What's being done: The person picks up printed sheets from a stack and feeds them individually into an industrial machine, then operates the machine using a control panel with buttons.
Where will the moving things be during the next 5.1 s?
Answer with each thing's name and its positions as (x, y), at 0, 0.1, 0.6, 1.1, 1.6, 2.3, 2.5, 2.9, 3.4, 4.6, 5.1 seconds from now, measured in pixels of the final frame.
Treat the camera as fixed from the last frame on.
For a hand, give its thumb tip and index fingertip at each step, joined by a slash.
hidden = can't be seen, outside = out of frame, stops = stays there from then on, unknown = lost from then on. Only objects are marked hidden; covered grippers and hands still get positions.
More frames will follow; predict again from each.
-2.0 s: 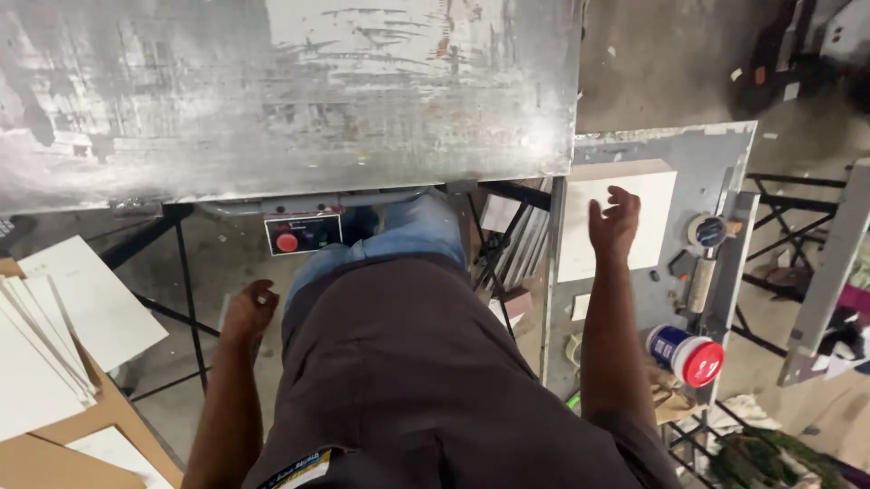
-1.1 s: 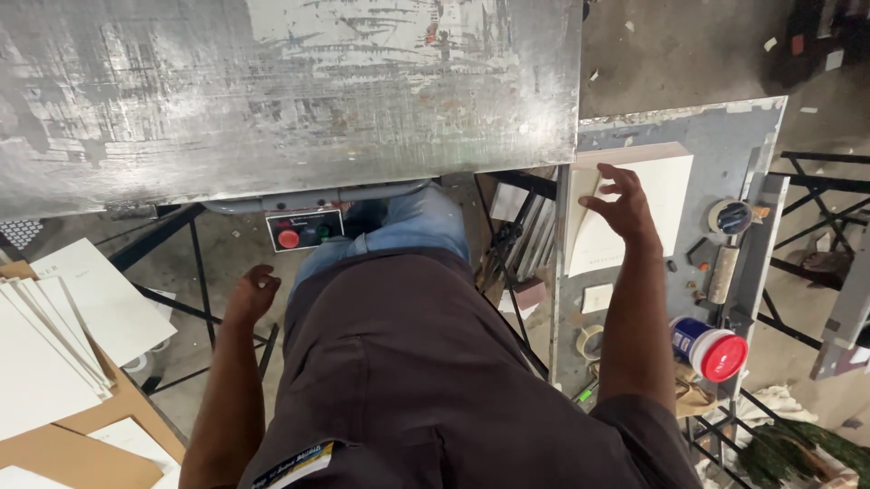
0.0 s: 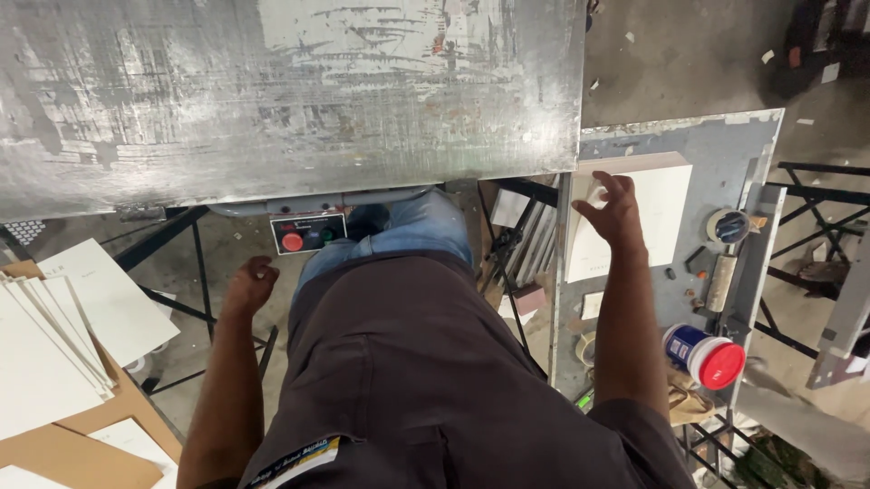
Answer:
white printed weekly planner sheets: (631, 221) (630, 221) (638, 202) (357, 107) (371, 116) (375, 83) (374, 98) (386, 100) (375, 108) (320, 61) (316, 56)
left hand: (275, 269)/(267, 258) (275, 269)/(267, 257) (292, 252)/(295, 259) (342, 168)/(362, 176) (355, 187)/(371, 190) (251, 94)/(249, 82) (270, 125)/(263, 99) (280, 126)/(281, 112) (278, 132)/(276, 119) (269, 148)/(275, 138) (259, 141)/(267, 129)
right hand: (574, 206)/(595, 172) (577, 205)/(599, 172) (674, 200)/(676, 209) (378, 209)/(364, 201) (430, 166)/(427, 149) (449, 116)/(449, 88) (441, 116)/(445, 87) (441, 110)/(447, 84) (447, 110)/(444, 84) (391, 126)/(387, 116) (391, 108)/(396, 87)

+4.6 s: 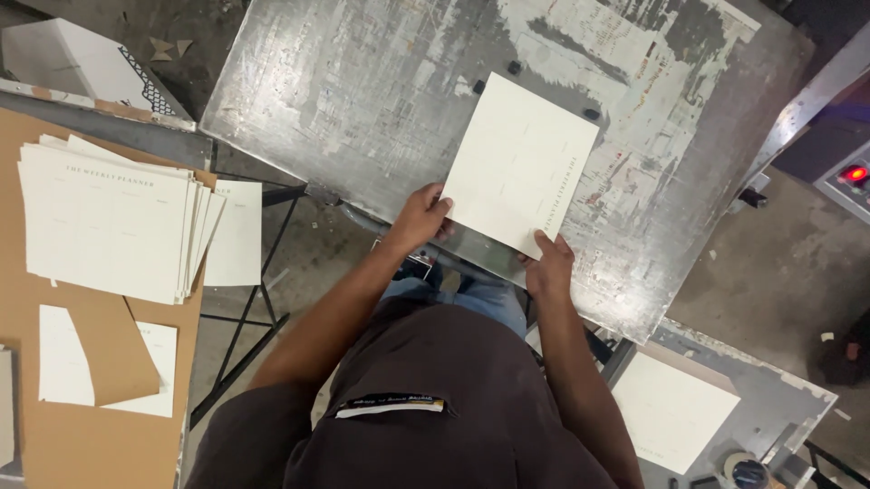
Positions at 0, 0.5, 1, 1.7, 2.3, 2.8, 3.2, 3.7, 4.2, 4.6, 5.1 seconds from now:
white printed weekly planner sheets: (519, 163) (516, 157) (514, 157) (513, 159) (500, 165) (484, 162) (481, 162) (515, 160) stops
left hand: (451, 199)/(454, 193) (444, 190)/(451, 183) (444, 210)/(437, 173) (441, 212)/(438, 175) (412, 239)/(412, 226) (419, 310)/(417, 293) (419, 312)/(410, 291) (409, 303)/(398, 289) (396, 291)/(390, 279) (367, 285)/(366, 276) (378, 274)/(376, 271)
right hand: (540, 231)/(538, 222) (546, 219)/(555, 206) (552, 199)/(561, 183) (554, 189)/(568, 185) (545, 192)/(552, 169) (535, 195)/(549, 166) (530, 191)/(552, 160) (547, 147)/(586, 116) (702, 137)/(722, 101) (534, 335)/(544, 321) (542, 316)/(547, 305)

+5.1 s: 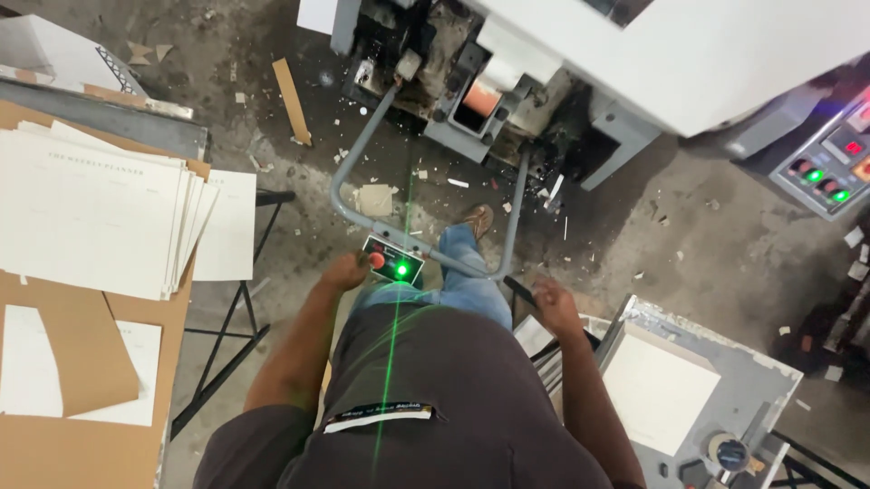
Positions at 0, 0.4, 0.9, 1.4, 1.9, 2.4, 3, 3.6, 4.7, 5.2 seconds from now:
white printed weekly planner sheets: (512, 123) (512, 123) (512, 123) (512, 123) (514, 135) (500, 166) (396, 168) (75, 223) (118, 229) (118, 229)
left hand: (370, 261)/(368, 259) (383, 255)/(383, 249) (436, 208)/(436, 198) (439, 197)/(435, 167) (439, 197)/(436, 171) (430, 188)/(421, 181) (345, 192)/(348, 187) (60, 271)/(59, 264) (309, 245)/(310, 226) (345, 260)/(346, 248)
right hand: (535, 292)/(538, 283) (530, 242)/(533, 229) (581, 219)/(568, 216) (560, 212)/(543, 220) (545, 210)/(536, 220) (531, 239)/(527, 236) (462, 248)/(460, 240) (469, 254)/(468, 245) (621, 349)/(624, 348) (621, 347)/(652, 333)

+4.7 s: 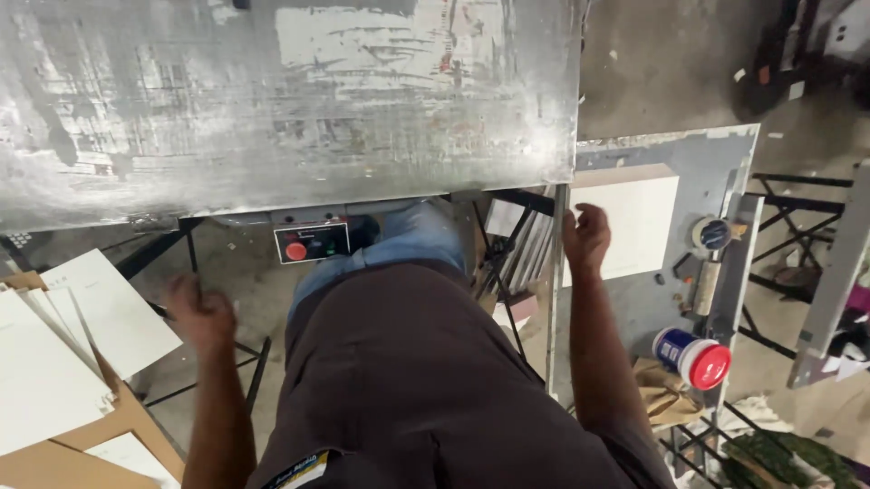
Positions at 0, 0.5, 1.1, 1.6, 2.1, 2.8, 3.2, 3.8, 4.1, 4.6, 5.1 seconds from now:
white printed weekly planner sheets: (621, 231) (627, 228) (628, 227) (628, 227) (626, 227) (624, 230) (622, 232) (610, 211) (451, 87) (339, 153) (355, 126)
left hand: (205, 292)/(190, 275) (261, 276)/(255, 263) (270, 289)/(264, 279) (273, 286)/(268, 276) (278, 284)/(271, 274) (273, 286)/(266, 275) (272, 285)/(267, 275) (291, 264)/(294, 267) (341, 201)/(354, 204) (338, 207)/(355, 206) (316, 198)/(316, 196)
right hand: (568, 214)/(570, 211) (570, 209)/(593, 180) (580, 214)/(593, 183) (579, 214)/(592, 182) (572, 208)/(589, 181) (572, 207)/(590, 182) (584, 207)/(594, 179) (658, 199)/(670, 181) (457, 180)/(451, 182) (423, 224)/(431, 220) (440, 170)/(440, 139)

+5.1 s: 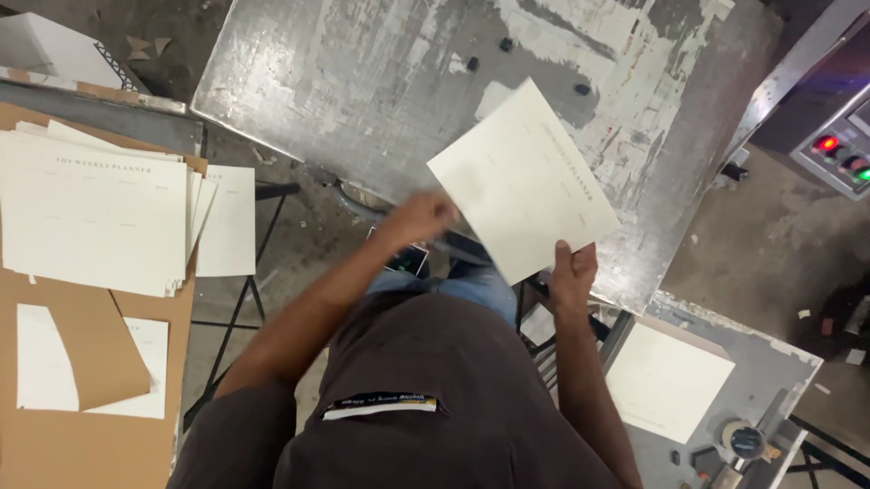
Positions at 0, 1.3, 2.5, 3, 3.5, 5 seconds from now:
white printed weekly planner sheets: (525, 181) (528, 200) (526, 162) (514, 136) (514, 133) (499, 134)
left hand: (455, 217)/(451, 216) (444, 179)/(443, 164) (453, 192)/(452, 183) (444, 180)/(443, 154) (441, 184)/(440, 156) (425, 192)/(417, 155)
right hand: (562, 245)/(573, 223) (579, 233)/(596, 211) (547, 230)/(545, 220) (537, 206)/(532, 198) (549, 183)/(558, 165) (536, 171)/(555, 162)

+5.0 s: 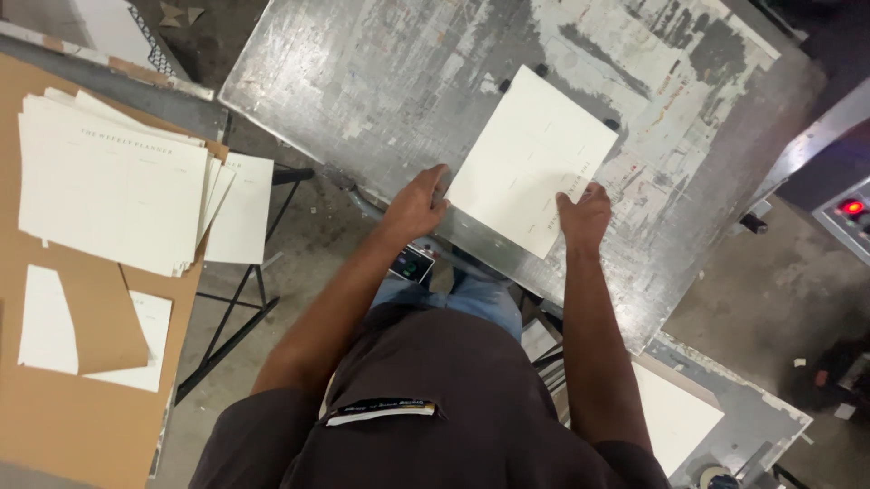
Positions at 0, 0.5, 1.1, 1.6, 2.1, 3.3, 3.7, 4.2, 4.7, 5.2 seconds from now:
white printed weekly planner sheets: (531, 160) (508, 157) (500, 158) (550, 135) (550, 135) (550, 135) (550, 135) (540, 152) (536, 154) (503, 199)
left hand: (446, 204)/(443, 165) (406, 277)/(413, 267) (408, 296)/(417, 281) (388, 286)/(389, 276) (349, 275)/(352, 265) (427, 250)/(433, 238) (459, 208)/(462, 185) (458, 190)/(453, 162) (454, 191)/(454, 169) (450, 205)/(450, 204)
right hand: (560, 194)/(580, 187) (556, 199)/(571, 169) (546, 198)/(573, 168) (610, 127)/(659, 90) (547, 259)/(560, 233) (542, 278)/(546, 259) (587, 248)/(585, 237) (571, 237)/(557, 240) (557, 231)/(551, 229) (536, 277)/(534, 267)

